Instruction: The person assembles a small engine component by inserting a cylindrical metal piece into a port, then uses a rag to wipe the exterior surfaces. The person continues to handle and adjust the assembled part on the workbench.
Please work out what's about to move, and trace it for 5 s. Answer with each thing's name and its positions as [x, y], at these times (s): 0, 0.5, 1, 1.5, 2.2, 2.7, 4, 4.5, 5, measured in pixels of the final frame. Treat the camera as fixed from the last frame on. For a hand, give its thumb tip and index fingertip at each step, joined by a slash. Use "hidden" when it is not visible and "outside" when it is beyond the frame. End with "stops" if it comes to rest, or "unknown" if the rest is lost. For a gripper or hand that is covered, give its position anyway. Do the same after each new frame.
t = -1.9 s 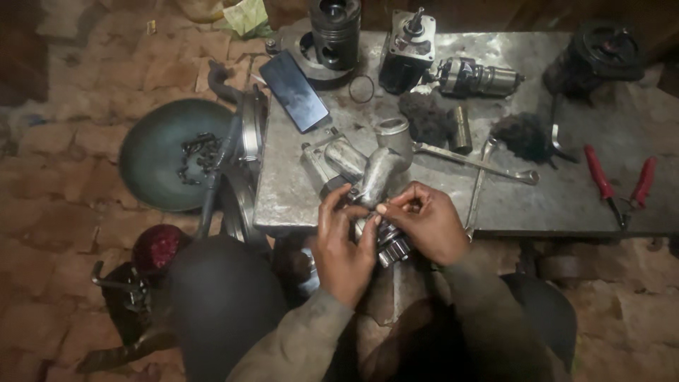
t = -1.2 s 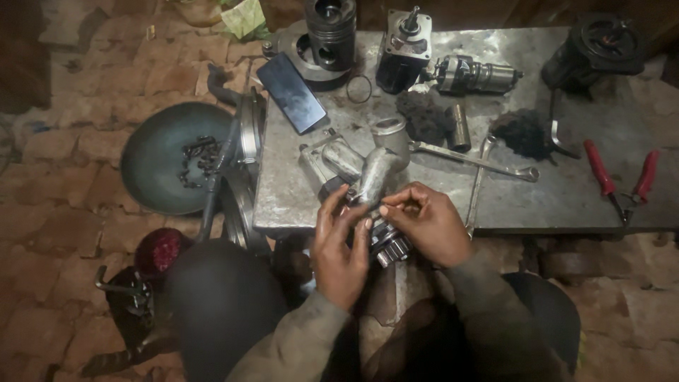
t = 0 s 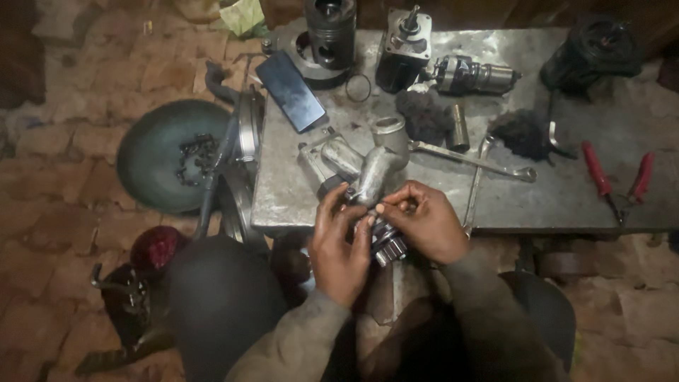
left hand: [366, 219]/[362, 209] [365, 219]/[361, 210] [365, 219]/[363, 212] [366, 220]/[364, 211] [370, 223]/[359, 215] [367, 222]/[355, 217] [357, 198]/[340, 189] [353, 195]/[348, 189] [355, 200]/[347, 190]

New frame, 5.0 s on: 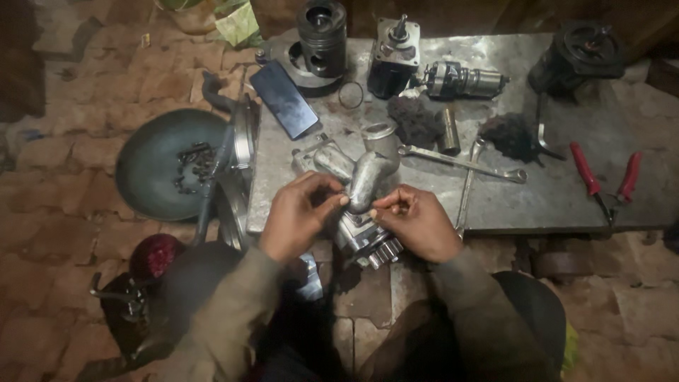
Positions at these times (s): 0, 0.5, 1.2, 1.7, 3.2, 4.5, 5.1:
silver hydraulic pump with elbow pipes and gear: [349, 194] [349, 194] [349, 194] [349, 194] [333, 187] [342, 187] [344, 189]
left hand: [344, 202]/[336, 192] [340, 201]/[339, 193] [342, 199]/[338, 189] [340, 197]/[334, 189] [293, 155]/[295, 147] [307, 166]/[308, 159] [304, 167]/[305, 159]
right hand: [375, 216]/[378, 210] [368, 213]/[377, 212] [372, 216]/[376, 210] [371, 213]/[373, 209] [356, 218]/[365, 213] [380, 211]/[383, 201] [379, 211]/[382, 205]

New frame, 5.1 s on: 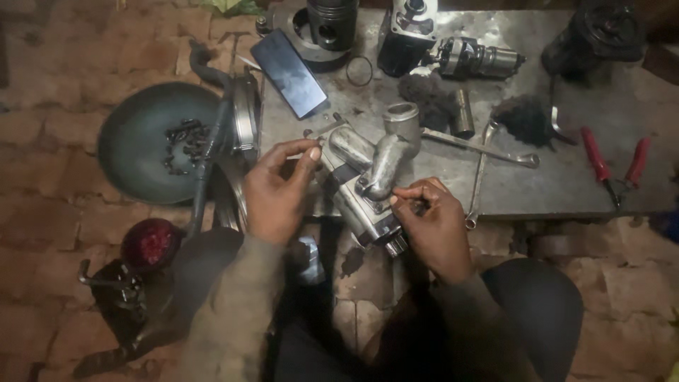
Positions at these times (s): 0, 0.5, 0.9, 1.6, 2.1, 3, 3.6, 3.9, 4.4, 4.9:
silver hydraulic pump with elbow pipes and gear: [363, 180] [348, 180] [348, 180] [348, 180] [348, 180] [348, 180] [348, 180] [368, 187] [370, 184] [375, 186]
dark gray rag: [428, 99] [428, 99] [416, 96] [326, 144] [308, 136] [344, 183] [410, 237] [429, 217] [404, 252] [427, 253]
left hand: [315, 154]/[315, 145] [312, 157]/[308, 143] [315, 147]/[300, 122] [297, 145]/[298, 135] [270, 143]/[275, 133] [268, 139]/[277, 130] [291, 150]/[297, 139] [362, 135]/[351, 112] [416, 134]/[398, 108] [428, 137]/[409, 111]
right hand: [394, 202]/[396, 195] [398, 188]/[404, 183] [411, 98]/[413, 85] [345, 166]/[327, 138] [316, 183]/[308, 156] [342, 226]/[330, 188] [430, 257]/[438, 238] [373, 245]/[441, 239] [387, 275]/[391, 260] [385, 255]/[415, 237]

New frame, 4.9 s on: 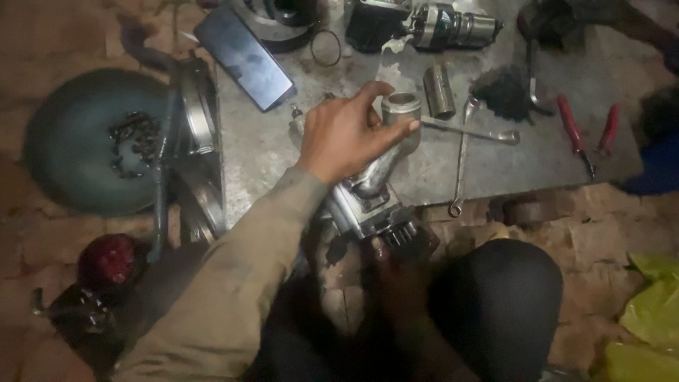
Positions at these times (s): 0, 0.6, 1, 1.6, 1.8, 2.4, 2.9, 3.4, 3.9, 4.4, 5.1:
silver hydraulic pump with elbow pipes and gear: [360, 189] [364, 184] [366, 191] [368, 185] [363, 181] [356, 188] [355, 198] [363, 176] [381, 173] [411, 161] [425, 165]
dark gray rag: [416, 244] [393, 251] [411, 244] [424, 240] [421, 243] [402, 249] [401, 255] [421, 239] [407, 255] [399, 253] [405, 260]
left hand: [415, 128]/[389, 95] [416, 116]/[389, 90] [414, 111]/[385, 92] [408, 110]/[388, 94] [328, 107]/[312, 114] [313, 118]/[301, 135] [306, 137]/[282, 156] [320, 100]/[289, 130] [386, 58]/[367, 71] [410, 62]/[400, 65] [414, 64]/[390, 69]
right hand: [374, 252]/[403, 229] [382, 252]/[386, 239] [399, 236]/[408, 225] [412, 240]/[415, 230] [415, 239]/[418, 227] [438, 219]/[413, 210] [425, 224]/[419, 213] [454, 210]/[435, 191] [444, 234]/[433, 218] [427, 243]/[423, 228] [436, 236]/[418, 224]

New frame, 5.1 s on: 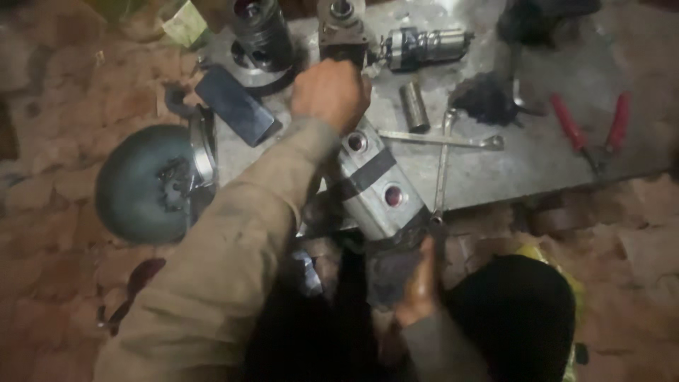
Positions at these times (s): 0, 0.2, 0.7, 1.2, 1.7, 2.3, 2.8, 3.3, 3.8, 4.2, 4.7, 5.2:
silver hydraulic pump with elbow pipes and gear: [369, 175] [363, 175] [365, 183] [362, 188] [367, 190] [374, 190] [367, 192] [371, 183] [371, 174] [369, 177] [365, 186] [367, 189]
dark gray rag: [395, 268] [392, 263] [397, 262] [392, 272] [388, 286] [376, 296] [390, 273] [420, 264] [442, 233] [415, 252] [400, 268] [406, 270]
left hand: [360, 79]/[343, 86] [360, 79]/[347, 87] [365, 89]/[354, 98] [371, 91]/[354, 102] [374, 87]/[359, 101] [378, 86]/[360, 100] [374, 93]/[357, 106] [375, 84]/[359, 96] [375, 81]/[357, 91] [372, 82]/[356, 93] [376, 86]/[360, 95] [380, 90]/[363, 101]
right hand: [422, 243]/[411, 231] [391, 262]/[408, 236] [374, 275]/[396, 236] [373, 287]/[369, 255] [394, 289]/[382, 282] [397, 292]/[374, 284] [366, 285]/[410, 244] [400, 281]/[427, 235] [456, 253]/[462, 250] [369, 258]/[384, 238] [406, 313]/[379, 284] [362, 287]/[380, 264]

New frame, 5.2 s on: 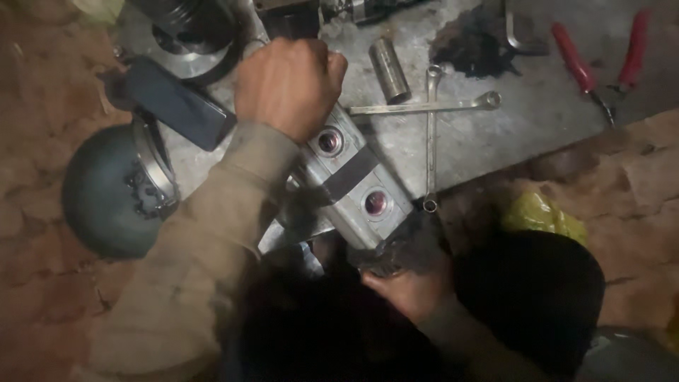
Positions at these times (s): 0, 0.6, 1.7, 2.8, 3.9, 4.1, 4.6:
dark gray rag: [405, 250] [426, 237] [388, 257] [385, 250] [386, 258] [392, 252] [391, 249]
left hand: [338, 54]/[320, 70] [339, 45]/[319, 61] [340, 52]/[321, 65] [342, 47]/[323, 61] [349, 40]/[327, 54] [350, 43]/[327, 55] [358, 43]/[332, 58]
right hand: [361, 276]/[376, 249] [436, 259]/[446, 243] [371, 278]/[378, 227] [358, 273]/[375, 236] [374, 283]/[413, 237] [362, 269]/[414, 225] [362, 270]/[381, 237]

